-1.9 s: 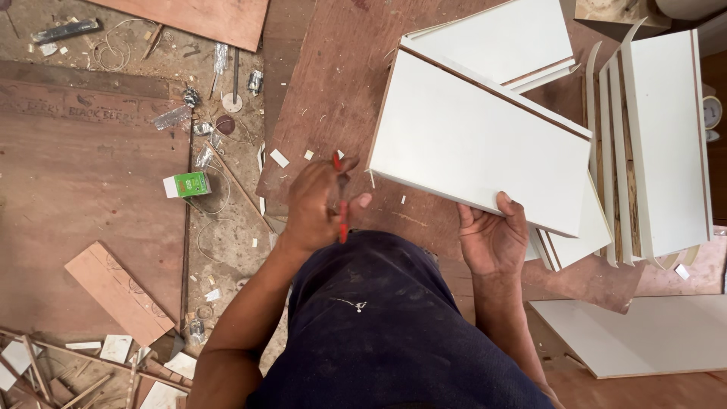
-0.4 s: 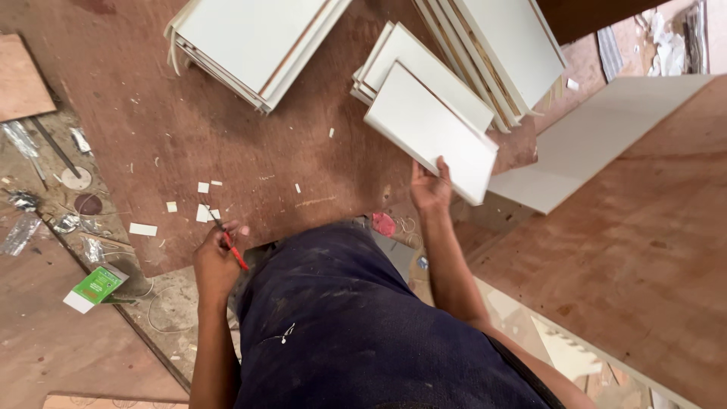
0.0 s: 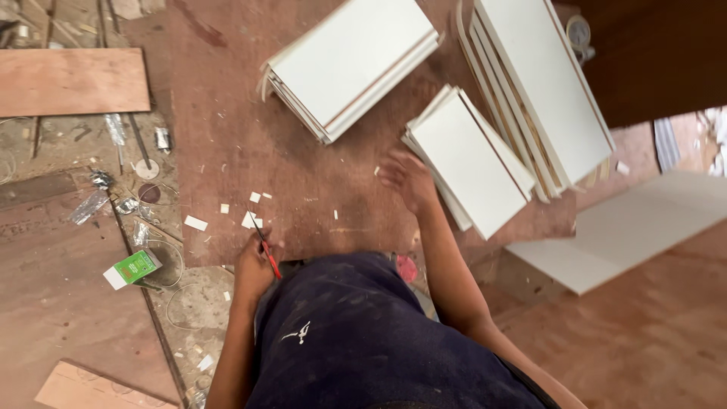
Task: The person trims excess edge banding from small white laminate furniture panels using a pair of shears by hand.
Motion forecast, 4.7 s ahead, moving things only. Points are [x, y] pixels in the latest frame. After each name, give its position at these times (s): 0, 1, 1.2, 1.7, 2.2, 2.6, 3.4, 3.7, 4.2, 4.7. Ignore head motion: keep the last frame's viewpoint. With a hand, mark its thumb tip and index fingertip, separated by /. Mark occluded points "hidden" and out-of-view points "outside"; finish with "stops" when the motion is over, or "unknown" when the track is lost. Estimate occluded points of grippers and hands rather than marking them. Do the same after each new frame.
red-handled shears: [265, 244] [283, 244] [302, 222] [109, 259] [230, 269] [231, 266] [232, 271] [233, 281] [173, 292] [164, 284]
small white laminate panel: [346, 57] [340, 67] [360, 79] [331, 209] [280, 237] [283, 238] [287, 235] [288, 235] [303, 162] [240, 170]
left hand: [282, 243]/[269, 230] [295, 250]/[275, 229] [303, 232]/[291, 206] [129, 254]/[104, 254] [241, 273]/[235, 267] [242, 272]/[228, 276] [236, 275]/[229, 285] [233, 272]/[229, 281] [191, 283]/[170, 267] [185, 288]/[146, 272]
right hand: [402, 156]/[392, 153] [348, 31]/[370, 16] [395, 54]/[423, 47] [355, 206]/[371, 196] [288, 244]/[282, 229] [293, 251]/[282, 235] [294, 253]/[281, 236] [294, 255]/[281, 238] [299, 195]/[300, 178] [274, 207]/[261, 200]

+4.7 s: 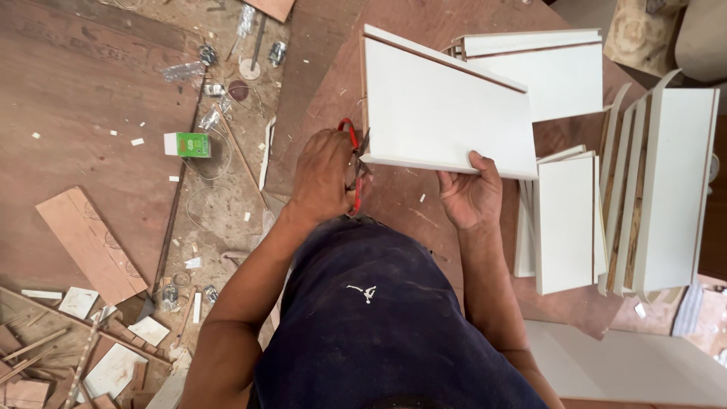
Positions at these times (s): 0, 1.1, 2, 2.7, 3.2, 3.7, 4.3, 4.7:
red-handled shears: [357, 162] [351, 188] [411, 188] [374, 188] [321, 202] [343, 202] [359, 188] [357, 189]
small white laminate panel: [445, 108] [490, 125] [552, 223] [583, 231] stops
small white laminate panel: [545, 74] [545, 74] [545, 74] [571, 86] [609, 119] [454, 167] [439, 160] [441, 155]
left hand: [368, 176]/[353, 143] [378, 182]/[362, 180] [415, 194]/[425, 194] [388, 193]/[393, 191] [339, 198]/[337, 191] [356, 205]/[345, 193] [365, 196]/[356, 193] [361, 199]/[353, 199]
right hand: [476, 154]/[465, 142] [512, 181]/[503, 169] [557, 251]/[552, 242] [536, 119]/[530, 126] [565, 145]/[561, 130] [450, 190]/[440, 174] [442, 200]/[434, 181] [441, 199]/[433, 182]

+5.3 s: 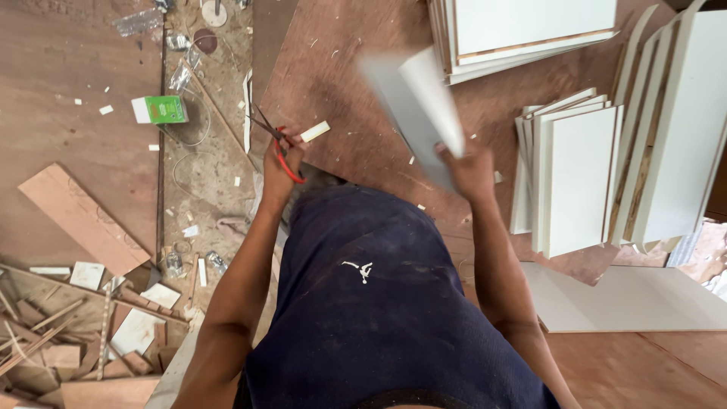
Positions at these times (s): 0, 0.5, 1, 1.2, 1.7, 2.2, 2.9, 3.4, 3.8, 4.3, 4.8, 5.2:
red-handled shears: [279, 143] [338, 157] [358, 151] [361, 155] [356, 169] [309, 135] [348, 150] [336, 181] [307, 239] [269, 108] [322, 163] [338, 166]
small white laminate panel: [418, 114] [478, 63] [494, 88] [520, 95] [536, 101] [637, 155] [644, 193] [594, 182] stops
small white laminate panel: [534, 25] [534, 25] [534, 25] [534, 25] [534, 25] [534, 25] [534, 25] [534, 25] outside outside [411, 169] [403, 170]
left hand: [303, 145]/[300, 132] [360, 159]/[346, 125] [370, 160]/[350, 139] [366, 162]/[351, 149] [377, 158]/[352, 168] [329, 135]/[326, 113] [365, 150]/[356, 134] [355, 184]/[337, 173] [321, 222]/[306, 213] [285, 97]/[277, 93] [331, 166]/[325, 154] [347, 177]/[337, 169]
right hand: [438, 149]/[443, 129] [493, 106]/[482, 91] [498, 124]/[488, 115] [512, 132]/[503, 129] [528, 145]/[520, 145] [613, 195]/[624, 179] [663, 192]/[683, 176] outside outside [619, 41]/[675, 18] [417, 165]/[424, 147] [414, 177]/[411, 157]

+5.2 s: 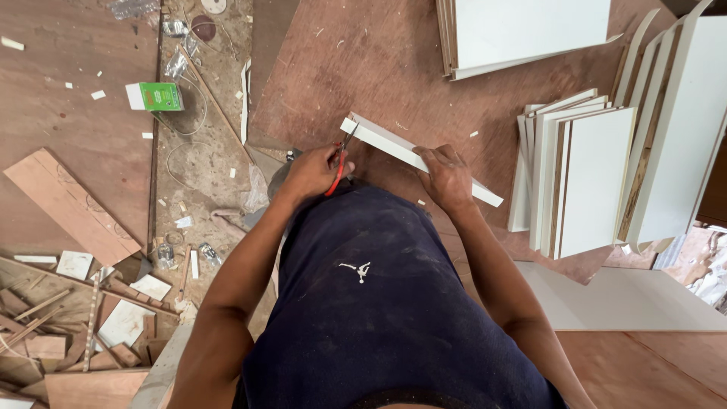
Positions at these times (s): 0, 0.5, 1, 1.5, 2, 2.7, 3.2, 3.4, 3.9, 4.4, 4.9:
red-handled shears: [342, 157] [340, 166] [340, 167] [333, 174] [334, 142] [331, 140] [334, 150] [336, 152] [335, 143] [311, 138] [375, 163]
small white laminate panel: [417, 157] [414, 154] [410, 149] [407, 149] [406, 132] [435, 72] [455, 80] [458, 75] [456, 81] [501, 112] [638, 191]
left hand: [351, 168]/[340, 160] [351, 176]/[338, 169] [347, 175]/[334, 175] [344, 165]/[330, 174] [343, 139]/[354, 139] [343, 146]/[327, 120] [342, 153]/[326, 153] [340, 151]/[323, 159] [363, 160]/[358, 130] [330, 150]/[342, 131] [371, 187]/[412, 172]
right hand: [419, 169]/[417, 150] [416, 175]/[412, 153] [414, 177]/[411, 151] [412, 178]/[408, 152] [428, 155]/[431, 139] [474, 112]/[462, 103] [489, 123]/[478, 122] [490, 125]/[479, 121] [494, 134]/[484, 121] [506, 159]/[503, 144] [584, 204]/[568, 185]

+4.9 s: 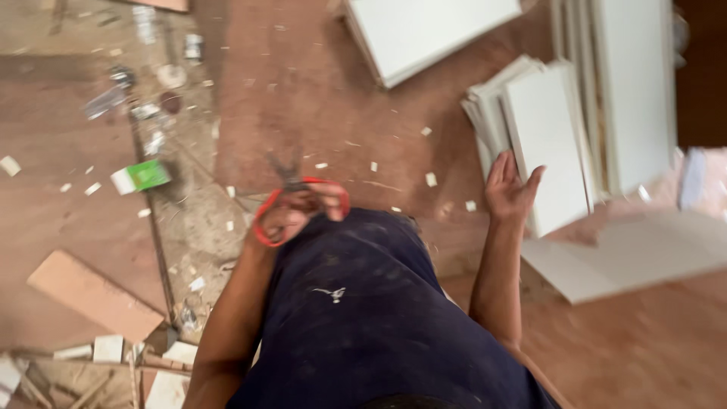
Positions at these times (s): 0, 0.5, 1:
red-handled shears: [294, 195] [346, 220] [340, 227]
left hand: [294, 218]/[336, 193] [348, 261]/[384, 220] [337, 268]/[376, 233]
right hand: [541, 172]/[521, 157] [387, 179]/[374, 161] [365, 203]/[350, 190]

